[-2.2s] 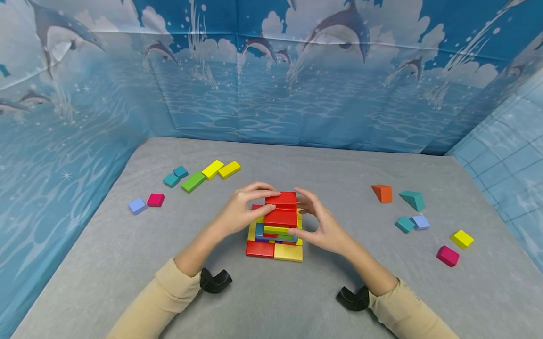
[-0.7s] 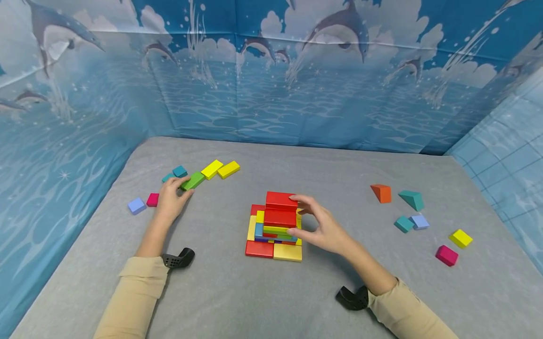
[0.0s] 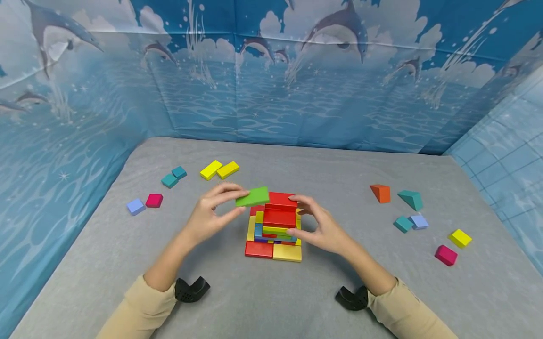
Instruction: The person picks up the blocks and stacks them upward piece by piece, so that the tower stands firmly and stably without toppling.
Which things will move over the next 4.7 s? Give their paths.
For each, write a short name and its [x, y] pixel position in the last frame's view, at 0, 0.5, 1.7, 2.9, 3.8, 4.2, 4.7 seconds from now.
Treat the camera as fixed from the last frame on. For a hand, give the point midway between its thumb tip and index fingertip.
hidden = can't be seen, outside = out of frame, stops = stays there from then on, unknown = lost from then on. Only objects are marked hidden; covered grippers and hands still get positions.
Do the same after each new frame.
green rectangular block: [253, 197] [274, 217] [281, 215] stops
blue-teal square block: [179, 172] [179, 172] [179, 172] [182, 174] [272, 195] stops
left hand: [253, 202] [276, 221] [282, 216] [192, 171] [278, 200] [281, 200] [249, 182]

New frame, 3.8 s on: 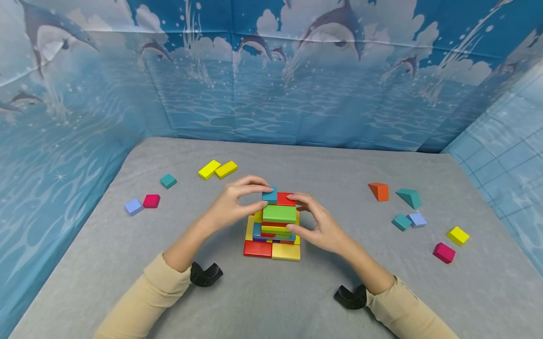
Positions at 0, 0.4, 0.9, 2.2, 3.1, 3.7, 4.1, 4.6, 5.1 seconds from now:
teal square block: [168, 181] [168, 181] [168, 181] [194, 169] [287, 189] [288, 194] stops
left hand: [277, 199] [279, 199] [248, 181] [206, 169] [298, 191] [299, 194] [298, 194] [276, 190] [179, 194]

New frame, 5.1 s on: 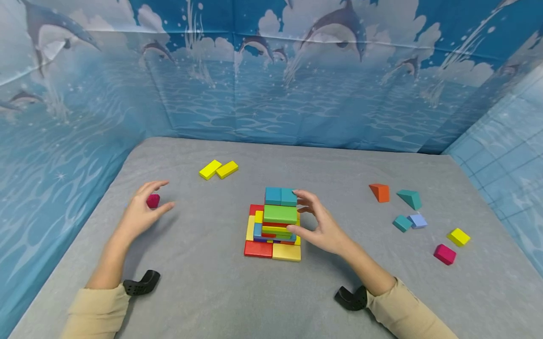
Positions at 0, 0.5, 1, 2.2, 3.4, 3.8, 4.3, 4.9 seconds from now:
lavender square block: [134, 207] [134, 207] [133, 208] [266, 213] [274, 211] stops
left hand: [180, 194] [142, 209] [144, 207] [272, 218] [282, 215] [282, 214] [242, 192] [170, 197]

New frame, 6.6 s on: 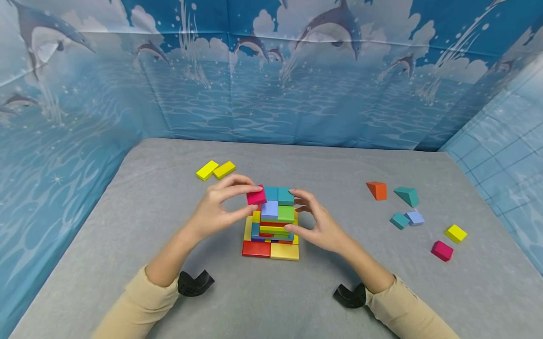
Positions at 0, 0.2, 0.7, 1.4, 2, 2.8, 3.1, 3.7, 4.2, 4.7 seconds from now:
magenta square block: [256, 196] [270, 202] [286, 210] stops
teal square block: [400, 220] [400, 220] [400, 220] [400, 220] [400, 220] [400, 220] [400, 220] [400, 220] [398, 222] [345, 186]
left hand: [264, 200] [280, 207] [296, 215] [296, 217] [294, 214] [279, 201] stops
right hand: [299, 210] [299, 210] [299, 210] [299, 209] [300, 210] [299, 210] [320, 204] [403, 217] [404, 221] [354, 190]

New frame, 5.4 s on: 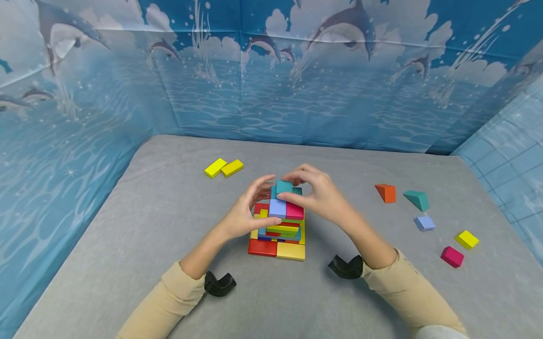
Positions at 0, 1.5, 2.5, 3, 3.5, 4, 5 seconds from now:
lavender square block: [425, 222] hidden [359, 189] [298, 190] stops
right hand: [289, 190] [404, 197] [370, 194] [309, 193] [310, 193] [419, 193] [471, 235]

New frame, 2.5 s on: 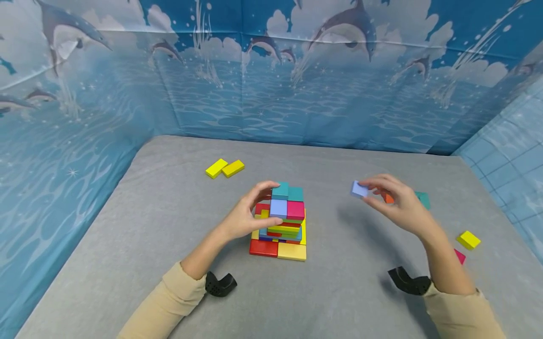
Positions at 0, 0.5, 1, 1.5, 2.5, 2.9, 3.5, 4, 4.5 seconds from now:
lavender square block: [360, 189] [300, 190] stops
yellow square block: [468, 240] [468, 240] [468, 240] [469, 239] [469, 239] [415, 199] [296, 194] [280, 202] [280, 203]
right hand: [371, 194] [311, 194] [311, 193] [420, 193] [472, 235] [424, 202] [309, 199] [291, 209] [297, 205]

